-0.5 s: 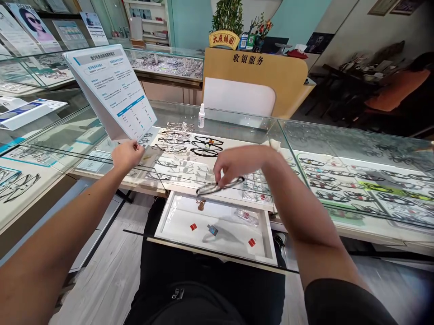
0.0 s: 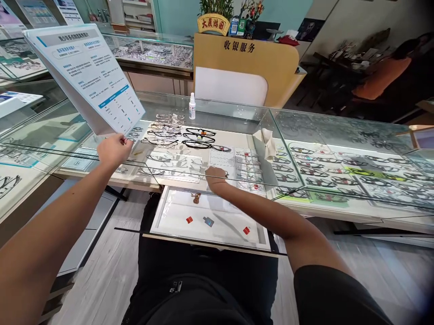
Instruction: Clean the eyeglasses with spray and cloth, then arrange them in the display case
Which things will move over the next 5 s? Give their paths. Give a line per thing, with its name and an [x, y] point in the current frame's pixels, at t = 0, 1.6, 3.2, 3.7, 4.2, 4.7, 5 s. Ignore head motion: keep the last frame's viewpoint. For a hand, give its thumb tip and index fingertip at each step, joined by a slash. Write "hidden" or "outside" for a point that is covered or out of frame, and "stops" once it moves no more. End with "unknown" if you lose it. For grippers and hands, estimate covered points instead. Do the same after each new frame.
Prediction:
black-framed eyeglasses: [221, 174] hidden [221, 154] stops
black-framed eyeglasses: [201, 133] [201, 133] [202, 203] [220, 161] stops
right hand: [210, 176]/[210, 171] [193, 177]/[199, 179] [210, 200]/[209, 202] [222, 169]/[225, 164] [222, 166]/[225, 162] [207, 181]/[207, 179] [183, 208]/[186, 206]

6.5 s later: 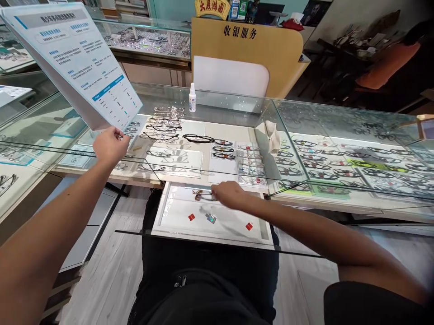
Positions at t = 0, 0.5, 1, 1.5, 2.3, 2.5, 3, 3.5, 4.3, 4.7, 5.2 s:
white and blue standing information sign: [76, 70] [74, 69] [77, 72] [83, 72] [78, 72] [79, 72] stops
black-framed eyeglasses: [205, 194] [221, 163] stops
black-framed eyeglasses: [198, 138] [198, 138] [198, 138] [194, 138] [223, 177] [223, 176] hidden hidden [207, 175] stops
thin dark-rimmed eyeglasses: [160, 136] [160, 136] [160, 136] [160, 136] [160, 136] [160, 136] [160, 136] [157, 136] [181, 173] [181, 171] [180, 170]
right hand: [216, 193]/[215, 194] [226, 163]/[225, 164] [197, 199]/[198, 198] [201, 136]/[202, 139] [226, 177]/[227, 179] [227, 174]/[229, 177] [179, 168]/[184, 170] [163, 135]/[162, 136] [187, 174]/[187, 177] [187, 170]/[189, 174] [183, 173]/[184, 173]

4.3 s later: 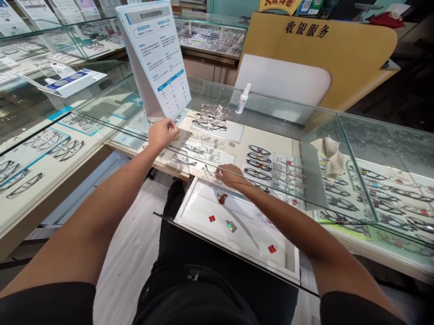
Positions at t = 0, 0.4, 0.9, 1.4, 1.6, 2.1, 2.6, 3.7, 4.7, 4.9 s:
thin dark-rimmed eyeglasses: [208, 125] [208, 125] [208, 125] [208, 125] [204, 124] [202, 128] [210, 196] [218, 158] [222, 157] [222, 157]
thin brown-rimmed eyeglasses: [211, 118] [211, 118] [211, 118] [211, 118] [211, 118] [211, 118] [211, 118] [211, 118] [206, 115] [202, 118]
right hand: [218, 174]/[218, 177] [218, 170]/[218, 174] [214, 173]/[214, 172] [211, 132]/[213, 136] [214, 126]/[214, 128] [214, 130]/[211, 133] [220, 195]/[220, 198] [218, 165]/[218, 165] [215, 119]/[214, 122] [208, 120]/[207, 123]

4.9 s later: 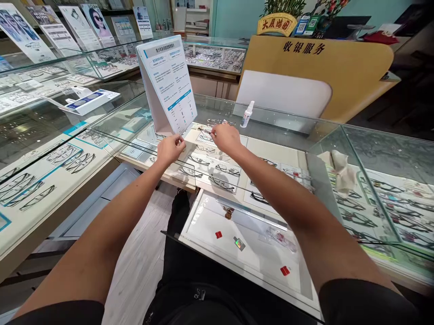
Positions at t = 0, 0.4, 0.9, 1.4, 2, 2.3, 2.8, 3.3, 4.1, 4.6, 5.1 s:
white and blue standing information sign: [167, 87] [166, 86] [166, 87] [165, 85] [165, 88] [165, 87] [166, 85] [166, 85] [164, 84] [158, 80] [159, 79]
thin brown-rimmed eyeglasses: [208, 133] [208, 216] [231, 158] stops
clear pale-framed eyeglasses: [218, 122] [218, 122] [218, 122] [218, 122] [218, 122] [218, 122] [218, 123] [219, 136] [236, 156] [234, 142] [234, 141]
left hand: [182, 144]/[183, 146] [181, 145]/[181, 146] [180, 146]/[179, 147] [180, 146]/[178, 147] [177, 136]/[177, 138] [178, 134]/[179, 141] [179, 133]/[179, 146] [179, 133]/[178, 146] [180, 143]/[179, 146] stops
right hand: [214, 135]/[212, 137] [218, 214]/[217, 214] [237, 159]/[237, 160] [234, 158]/[233, 158] [208, 203]/[206, 201] [218, 155]/[218, 158] [219, 125]/[220, 128] [221, 139]/[219, 144] [238, 160]/[236, 164] [233, 145]/[234, 148] unknown

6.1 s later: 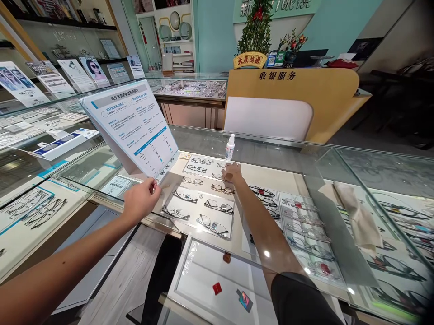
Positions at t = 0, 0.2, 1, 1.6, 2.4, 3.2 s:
white and blue standing information sign: [134, 131] [133, 131] [135, 132] [135, 132] [83, 125] [76, 125]
white drawer with small trinkets: [243, 293] [243, 293] [243, 293] [243, 293] [243, 293] [252, 302]
glass display case panel: [237, 300] [237, 300] [237, 300] [237, 300] [237, 300] [261, 321]
left hand: [157, 186]/[153, 192] [157, 186]/[154, 192] [157, 186]/[156, 191] [160, 185]/[156, 174] [114, 166]/[109, 158] [134, 300]/[129, 310]
right hand: [223, 170]/[225, 174] [224, 171]/[226, 173] [223, 173]/[221, 173] [207, 247]/[201, 250] [285, 271]/[288, 242] outside

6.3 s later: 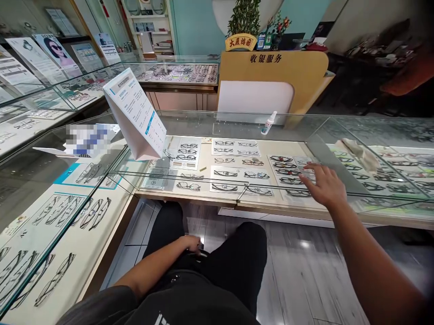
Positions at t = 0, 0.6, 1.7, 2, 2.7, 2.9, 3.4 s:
white and blue standing information sign: [136, 114] [136, 114] [136, 114] [136, 114] [136, 114] [136, 108] [107, 108]
white drawer with wooden front: [184, 199] [186, 198] [186, 200] [185, 202] [183, 208] stops
left hand: [210, 240]/[209, 235] [173, 192]/[174, 195] [175, 196]/[171, 202] unknown

